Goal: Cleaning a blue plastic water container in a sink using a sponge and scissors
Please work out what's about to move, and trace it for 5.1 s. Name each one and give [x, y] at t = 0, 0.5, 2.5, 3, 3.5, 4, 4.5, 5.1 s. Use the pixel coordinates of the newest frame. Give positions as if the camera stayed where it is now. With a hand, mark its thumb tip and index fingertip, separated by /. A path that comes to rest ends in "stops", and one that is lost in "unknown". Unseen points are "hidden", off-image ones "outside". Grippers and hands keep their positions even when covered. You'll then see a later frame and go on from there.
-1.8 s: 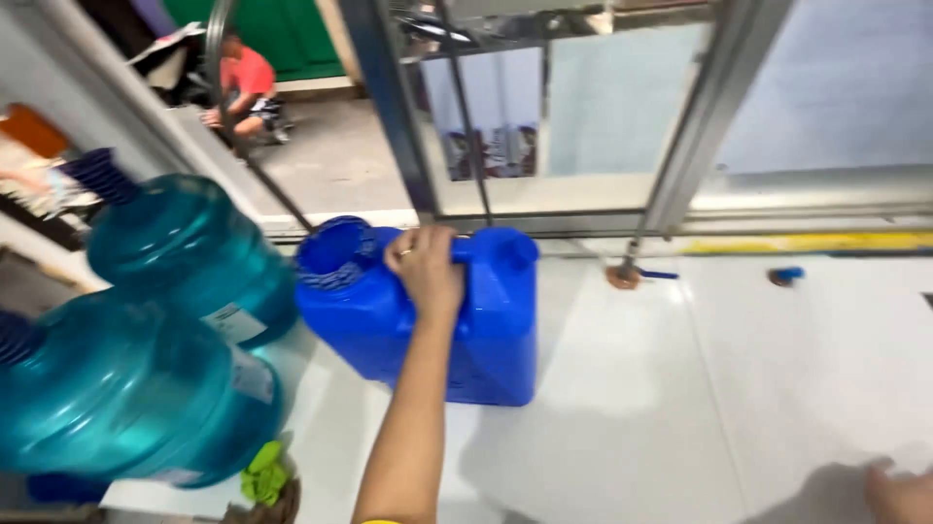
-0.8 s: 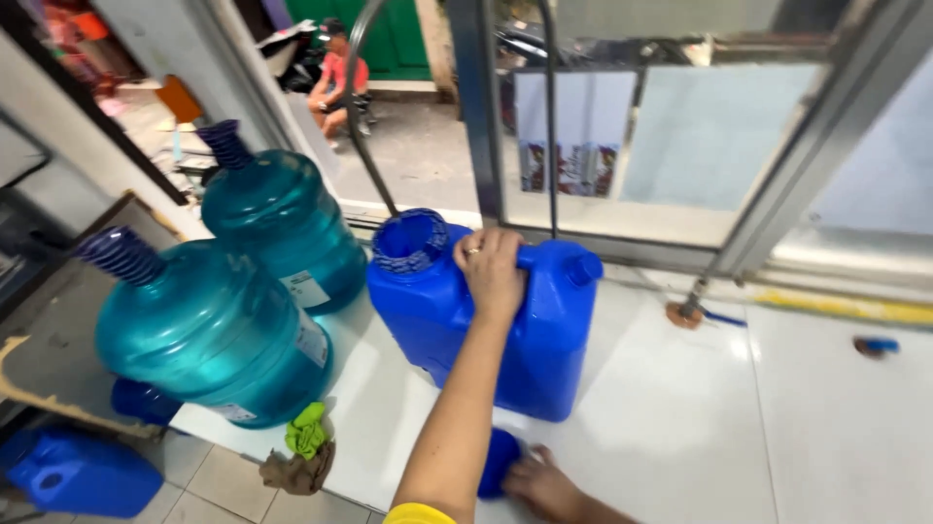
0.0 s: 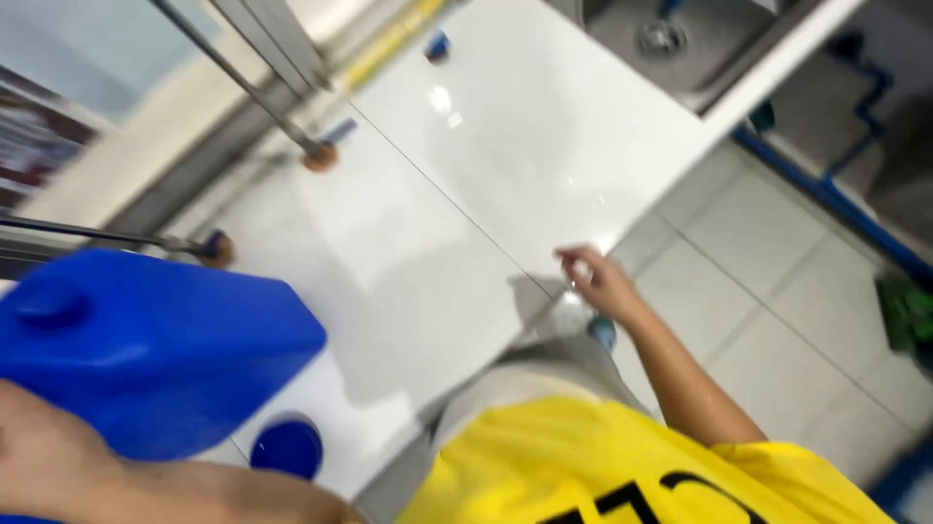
large dark blue screw lid: hidden hidden outside outside [628, 14] outside stops
right hand: [567, 268]/[557, 253] outside outside outside outside outside outside outside

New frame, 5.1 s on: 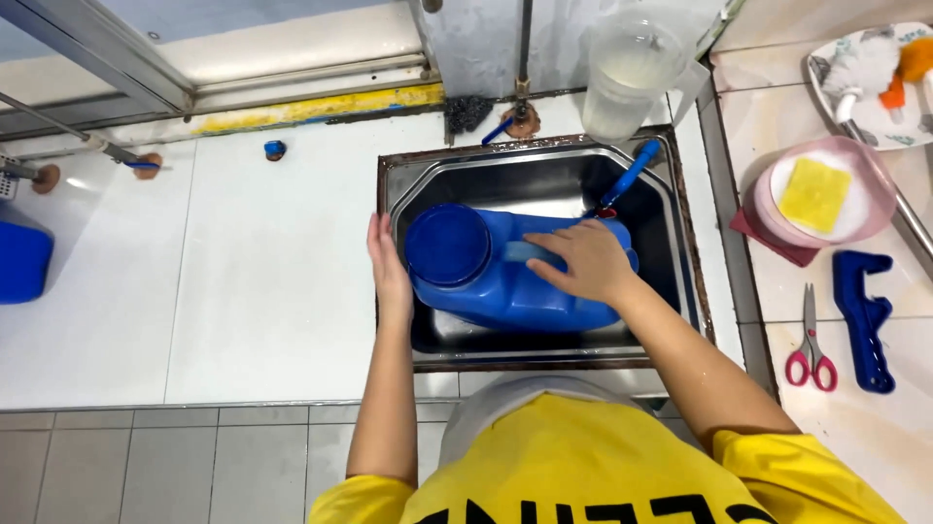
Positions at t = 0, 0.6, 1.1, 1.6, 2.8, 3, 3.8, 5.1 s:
blue water container with pale handle: [518, 274] [532, 286] [523, 296] [518, 294] stops
large dark blue screw lid: [448, 245] [459, 247] [457, 261] [457, 263] [452, 252] [443, 255] [505, 219] [565, 197]
red-handled scissors: [811, 346] hidden hidden hidden hidden hidden hidden [618, 221]
left hand: [382, 238]/[372, 217] [472, 295]/[440, 202] [448, 321]/[454, 219] [451, 326]/[484, 225] [454, 300]/[475, 216] [473, 239]/[436, 194] [527, 293]/[518, 163] [565, 185]/[542, 150]
right hand: [530, 263]/[529, 243] [533, 271]/[542, 250] [530, 274]/[538, 252] [526, 272]/[536, 252] [521, 268]/[534, 247] [521, 269]/[535, 248] [518, 269]/[537, 195] [617, 253]/[617, 191]

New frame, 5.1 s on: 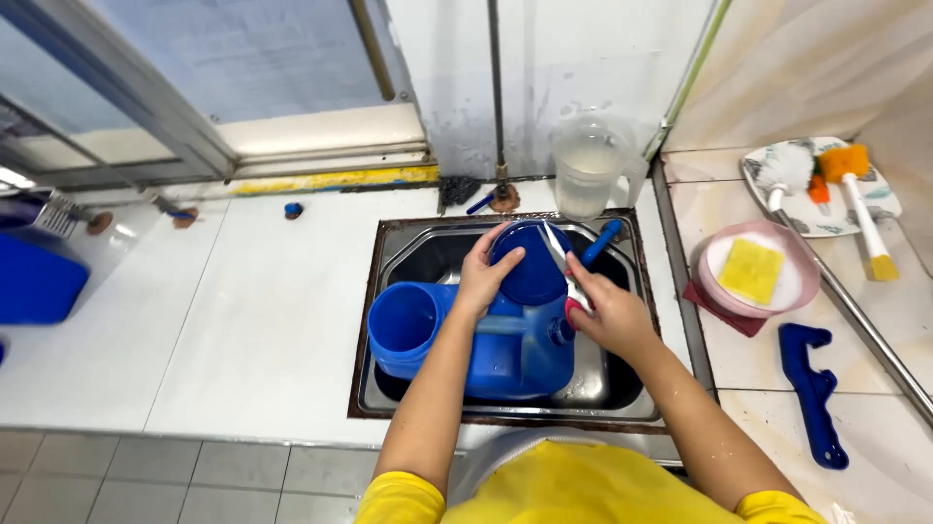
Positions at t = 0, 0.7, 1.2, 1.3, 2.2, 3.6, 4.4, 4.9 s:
large dark blue screw lid: [531, 262] [543, 223] [604, 234] [603, 229] [535, 284] [358, 296] [406, 303] [411, 299]
red-handled scissors: [566, 279] [592, 294] [608, 261] [605, 259] [637, 265] [693, 355] outside outside
long blue plastic seal strip: hidden hidden hidden hidden [488, 290] [650, 344] outside hidden
left hand: [526, 250]/[510, 221] [511, 251]/[512, 209] [556, 272]/[552, 228] [560, 271]/[567, 251] [458, 266]/[454, 270] [378, 282]/[375, 285] stops
right hand: [571, 311]/[567, 256] [581, 317]/[568, 259] [579, 285]/[588, 243] [580, 284]/[589, 244] [598, 275]/[604, 232] [659, 366]/[675, 363] outside [590, 460]/[595, 465]

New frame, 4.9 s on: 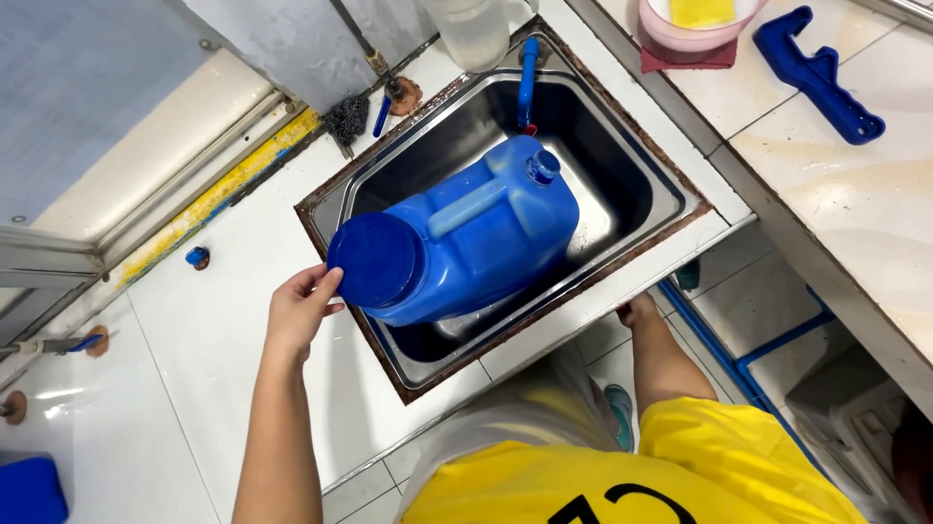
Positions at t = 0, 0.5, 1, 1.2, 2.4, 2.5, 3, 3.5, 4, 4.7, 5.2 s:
blue water container with pale handle: [466, 236] [466, 236] [453, 248] [466, 264] [406, 254] [409, 249] [417, 240] [421, 230] stops
large dark blue screw lid: [375, 259] [387, 252] [352, 164] stops
red-handled scissors: [679, 354] [669, 352] [633, 182] [566, 134] [509, 255] [508, 255] [518, 250] [529, 228] [554, 255] [544, 264] [553, 267]
small blue spout cap: [544, 166] [544, 166] hidden hidden [440, 325] [441, 319] [456, 307] [434, 317] [442, 291] [465, 286] [459, 292]
left hand: [341, 268]/[335, 267] [348, 266]/[336, 249] [562, 186]/[559, 144] [571, 235]/[579, 207] [466, 297]/[417, 306] [462, 315]/[430, 305] [476, 299]/[438, 296] [452, 279]/[428, 289] [433, 290]/[415, 267] [485, 276]/[445, 262] [474, 289]/[436, 263]
right hand: [630, 290]/[636, 291] [654, 367]/[665, 334] [606, 201]/[617, 149] [544, 156]/[543, 104] [508, 276]/[477, 221] [506, 276]/[476, 221] [510, 277]/[479, 218] [526, 249]/[494, 199] [559, 284]/[508, 234] [559, 267]/[507, 249] [576, 286]/[513, 254]

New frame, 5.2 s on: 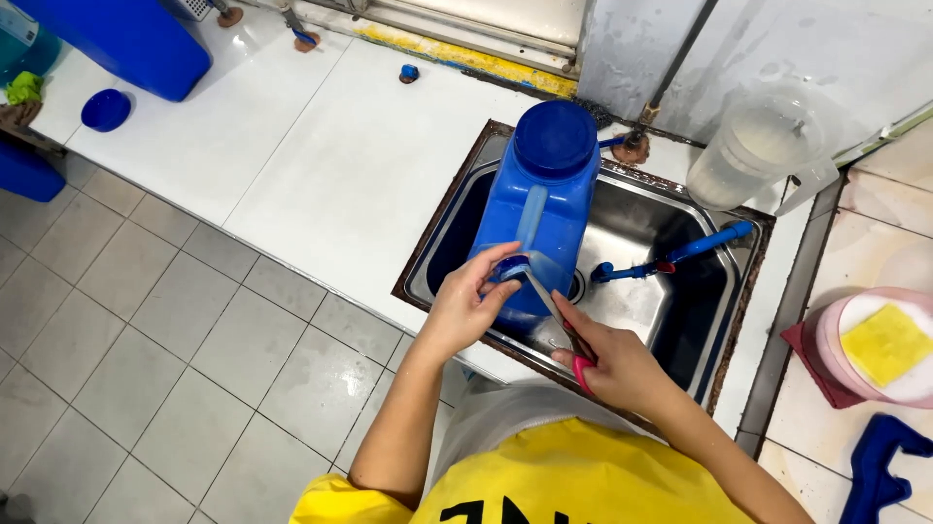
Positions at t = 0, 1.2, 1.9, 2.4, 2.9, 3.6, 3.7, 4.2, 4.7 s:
red-handled scissors: [566, 332] [788, 475] stops
small blue spout cap: [510, 269] [652, 329] [638, 327] [636, 307] [596, 316] [556, 342] [547, 365] hidden hidden
small blue plastic seal scrap: hidden hidden hidden hidden hidden [555, 303] [547, 293] [615, 330] outside
left hand: [513, 283]/[517, 243] [651, 342]/[655, 322] [612, 313]/[608, 310] [605, 324]/[649, 280] [602, 335]/[605, 297] [519, 322]/[536, 312] [516, 314]/[538, 293] [492, 295]/[504, 299] [473, 298]/[483, 293]
right hand: [560, 361]/[556, 299] [678, 379]/[700, 334] [631, 345]/[673, 333] [650, 310]/[675, 298] [607, 329]/[614, 322] [574, 302]/[575, 295] [560, 301]/[559, 298] [616, 356]/[628, 345] outside

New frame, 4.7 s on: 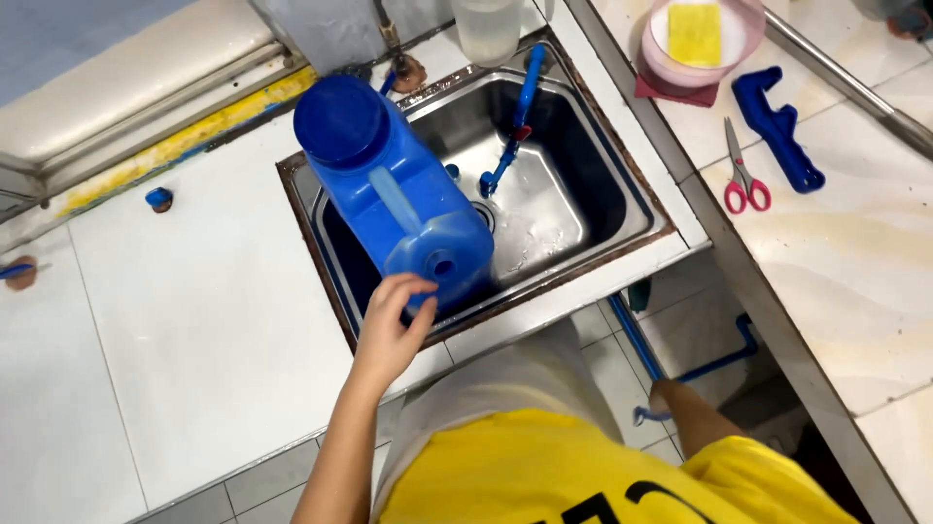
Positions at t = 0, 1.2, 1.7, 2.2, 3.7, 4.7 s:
blue water container with pale handle: [397, 201] [403, 192] [388, 171] [395, 175] [420, 181] [457, 185]
large dark blue screw lid: [341, 121] [341, 121] [341, 121] [341, 121] [341, 121] [366, 120]
small blue spout cap: hidden hidden hidden [462, 153] [517, 188] [531, 218]
left hand: [432, 301]/[435, 288] [424, 206]/[382, 185] [420, 199]/[378, 180] [419, 184]/[377, 175] [455, 151]/[395, 143] [427, 129]/[363, 73]
right hand: [655, 412]/[657, 408] [477, 179]/[453, 162] unknown

